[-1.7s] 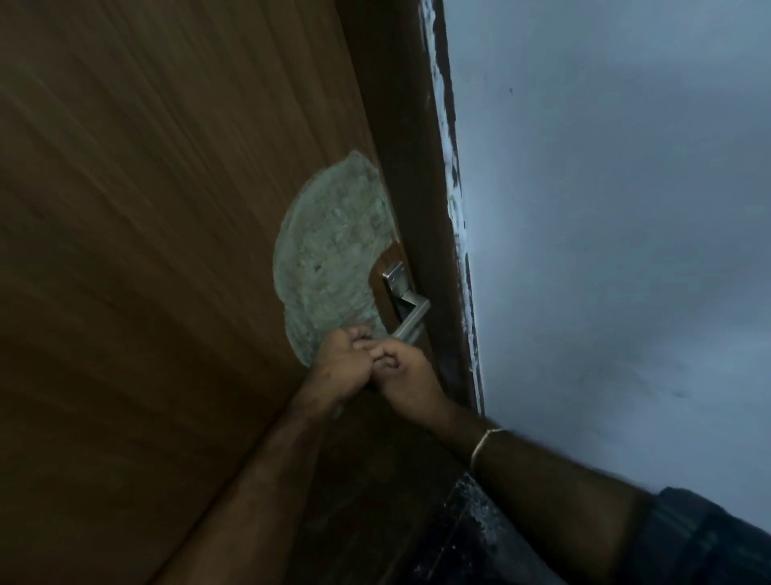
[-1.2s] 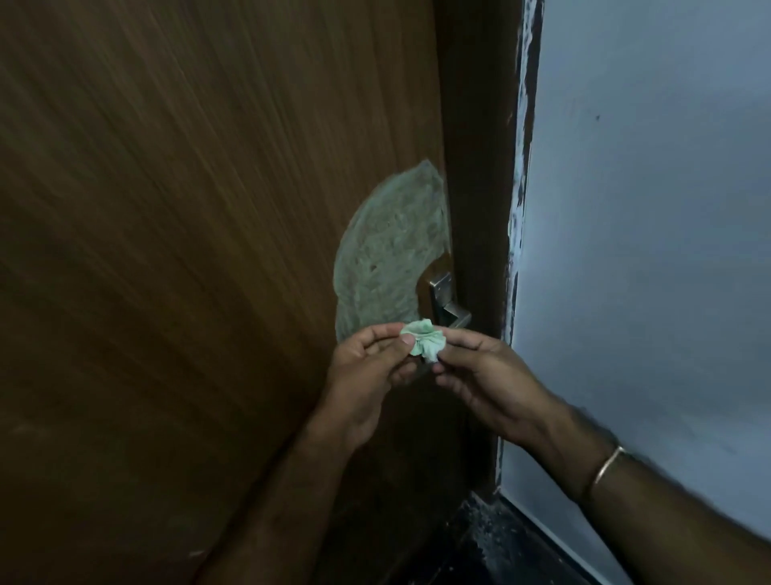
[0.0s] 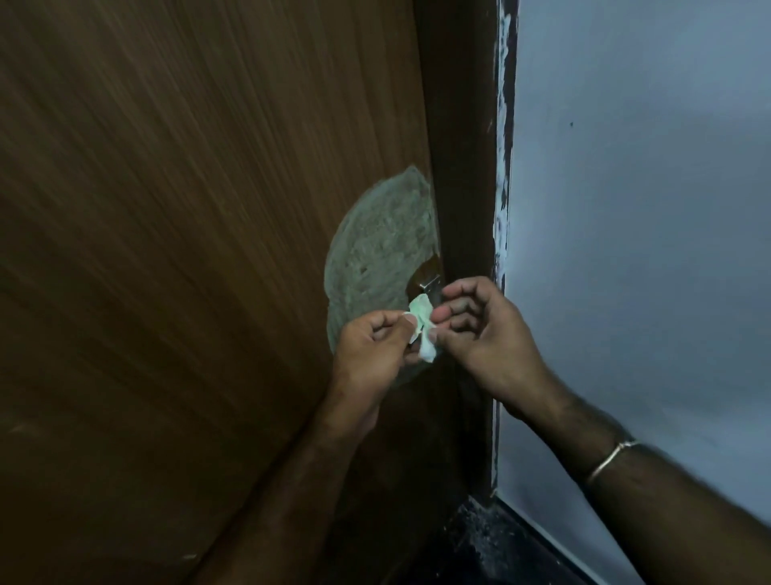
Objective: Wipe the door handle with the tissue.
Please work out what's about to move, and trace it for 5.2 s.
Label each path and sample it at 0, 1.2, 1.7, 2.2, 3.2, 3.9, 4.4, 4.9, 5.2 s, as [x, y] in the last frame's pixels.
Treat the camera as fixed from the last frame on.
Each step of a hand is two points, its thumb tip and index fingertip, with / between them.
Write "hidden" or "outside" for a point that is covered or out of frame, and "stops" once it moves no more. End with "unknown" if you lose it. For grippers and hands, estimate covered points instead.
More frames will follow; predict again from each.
pale green tissue: [423, 326] [452, 363] [439, 347] [445, 361] [477, 370] [473, 347] [433, 361] [417, 347] [458, 300]
left hand: [412, 318]/[420, 317] [484, 351]/[472, 338] [444, 339]/[449, 327] [452, 362]/[454, 334] [414, 351]/[418, 345] [416, 365]/[430, 349] [415, 378]/[417, 337] [417, 372]/[440, 360] [419, 368]/[439, 364]
right hand: [429, 337]/[441, 295] [454, 317]/[460, 283] [489, 295]/[485, 282] [456, 363]/[451, 335] [481, 367]/[480, 358] [474, 356]/[474, 335] [434, 368]/[426, 355] [431, 373]/[414, 342] [462, 302]/[464, 286]

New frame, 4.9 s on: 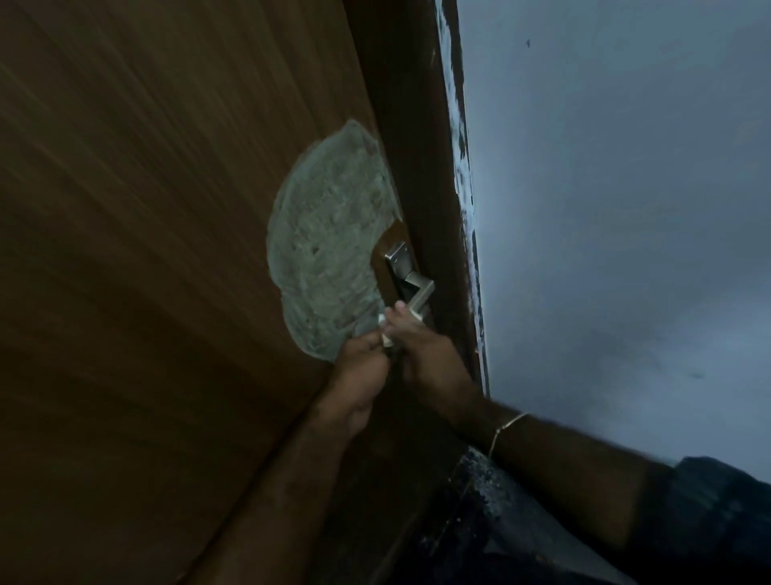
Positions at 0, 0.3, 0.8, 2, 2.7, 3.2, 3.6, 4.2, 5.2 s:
pale green tissue: [390, 323] [427, 267] [392, 253] [412, 296] [400, 312] [435, 260] [384, 264] [411, 320] [398, 333]
left hand: [394, 349]/[416, 334] [395, 346]/[415, 339] [398, 345]/[415, 335] [391, 357]/[411, 334] [394, 361]/[409, 336] [394, 360]/[408, 335] [395, 357]/[414, 341] [393, 308]/[375, 290] [386, 314]/[391, 305]
right hand: [409, 349]/[386, 319] [431, 269]/[431, 250] [408, 271]/[392, 246] [414, 311]/[415, 298] [412, 321]/[407, 306] [441, 259]/[439, 243] [403, 285]/[386, 270] [413, 306]/[407, 298] [442, 286]/[443, 279]

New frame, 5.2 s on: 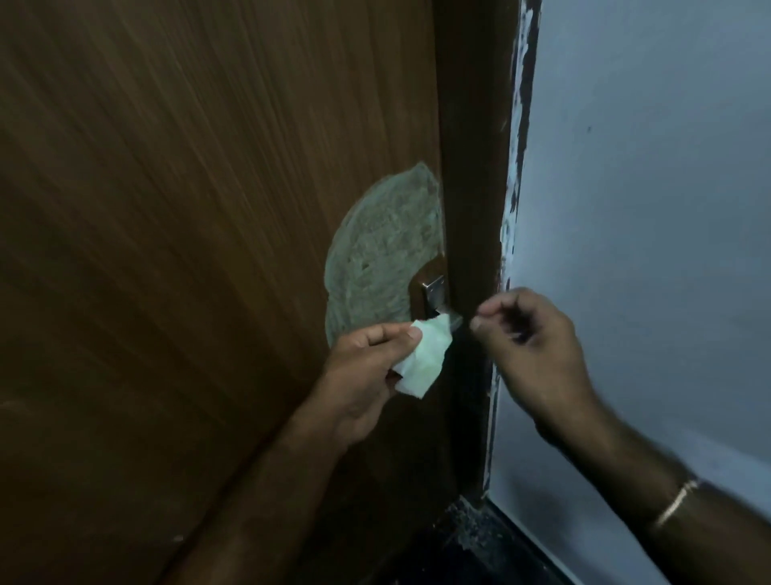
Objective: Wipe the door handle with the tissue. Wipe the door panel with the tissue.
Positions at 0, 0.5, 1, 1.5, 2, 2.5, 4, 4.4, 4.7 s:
pale green tissue: [425, 355] [436, 360] [434, 370] [456, 375] [448, 345] [460, 328] [420, 149] stops
left hand: [419, 335]/[423, 329] [419, 346]/[429, 332] [414, 337]/[439, 336] [448, 381]/[445, 321] [434, 363]/[441, 326] [436, 347]/[459, 309] [326, 190]/[322, 112] [325, 184]/[323, 108] [326, 183]/[324, 107]
right hand: [475, 320]/[477, 314] [448, 351]/[445, 352] [485, 396]/[487, 369] [479, 338]/[480, 320] [475, 351]/[467, 310] [477, 297]/[474, 286] [434, 169]/[428, 150] [389, 199]/[411, 158] [390, 200]/[417, 153]

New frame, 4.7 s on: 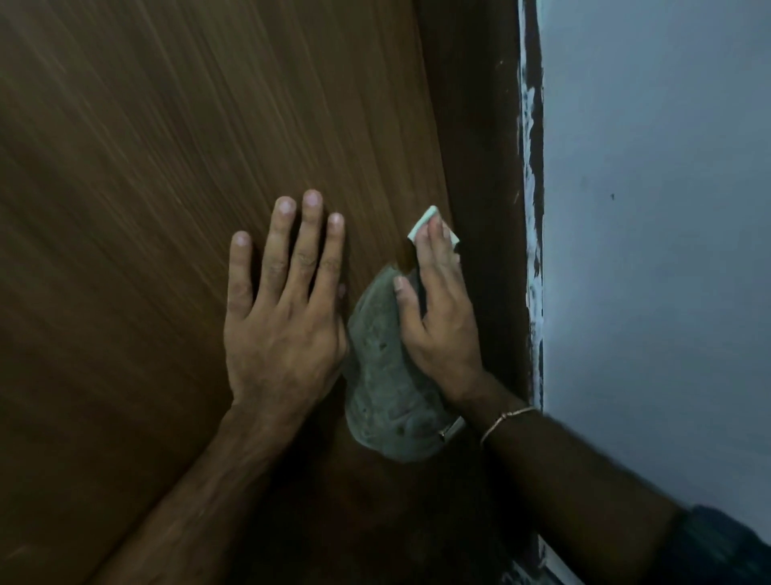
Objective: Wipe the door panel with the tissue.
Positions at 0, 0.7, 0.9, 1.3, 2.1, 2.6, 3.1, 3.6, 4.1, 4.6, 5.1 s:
pale green tissue: [431, 229] [451, 268] [462, 311] [459, 301] [408, 245] [414, 261] [383, 269] [413, 267] [418, 273] [399, 272] [383, 283]
left hand: [333, 278]/[325, 210] [332, 279]/[326, 211] [334, 279]/[327, 211] [333, 279]/[327, 211] [330, 281]/[324, 214] [327, 286]/[323, 221] [320, 295]/[317, 231] [316, 302]/[315, 239] [313, 307]/[315, 244] [312, 311]/[312, 248] [303, 336]/[304, 273]
right hand: [403, 278]/[427, 228] [426, 313]/[447, 269] [435, 342]/[456, 306] [427, 328]/[452, 292] [384, 303]/[400, 248] [387, 319]/[409, 260] [351, 345]/[376, 273] [382, 328]/[407, 266] [397, 333]/[418, 273] [373, 339]/[391, 277] [360, 346]/[377, 285]

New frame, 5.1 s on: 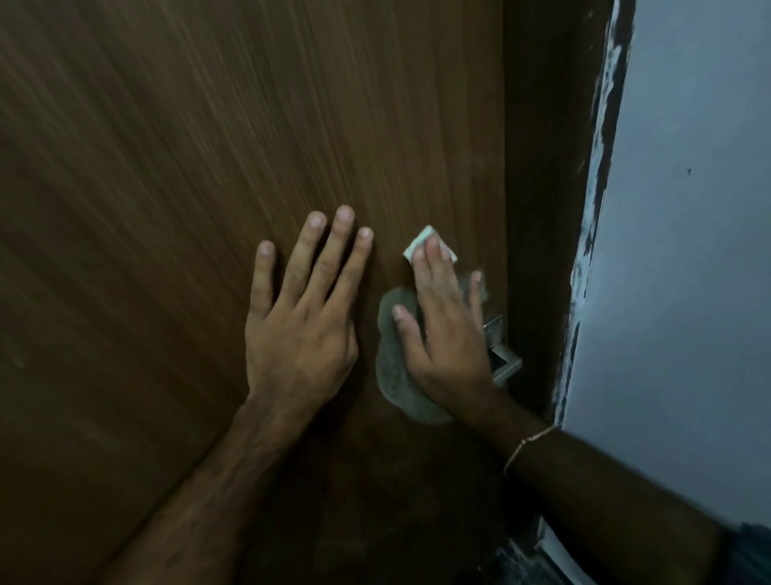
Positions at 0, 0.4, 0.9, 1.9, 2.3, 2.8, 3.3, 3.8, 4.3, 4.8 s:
pale green tissue: [429, 247] [413, 261] [483, 244] [470, 273] [393, 306] [383, 315] [440, 284] [471, 288] [455, 315] [400, 335]
left hand: [349, 289]/[357, 226] [344, 296]/[352, 231] [345, 297]/[347, 235] [342, 306]/[345, 243] [332, 319]/[340, 257] stops
right hand: [399, 307]/[422, 248] [384, 330]/[404, 264] [447, 295]/[479, 244] [445, 324]/[462, 273] [394, 353]/[386, 302] [380, 369]/[373, 314] [420, 337]/[428, 286] [450, 336]/[466, 286] [437, 360]/[451, 311] [397, 383]/[398, 332]

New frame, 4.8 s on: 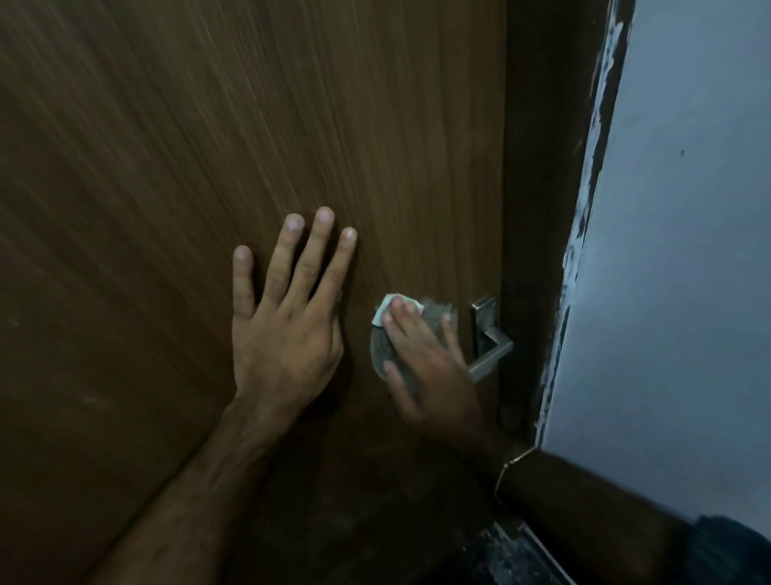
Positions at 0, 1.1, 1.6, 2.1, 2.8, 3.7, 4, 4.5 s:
pale green tissue: [395, 310] [451, 307] [416, 310] [387, 351] [451, 306] [404, 370] [412, 345] [467, 322]
left hand: [330, 294]/[339, 227] [326, 293]/[338, 230] [327, 293]/[340, 233] [327, 303]/[336, 243] [326, 304]/[338, 245] [326, 310]/[337, 249] stops
right hand: [391, 357]/[393, 307] [433, 343]/[450, 302] [399, 353]/[408, 305] [381, 399]/[382, 346] [434, 348]/[452, 304] [379, 428]/[399, 368] [372, 410]/[407, 346] [415, 327]/[462, 312]

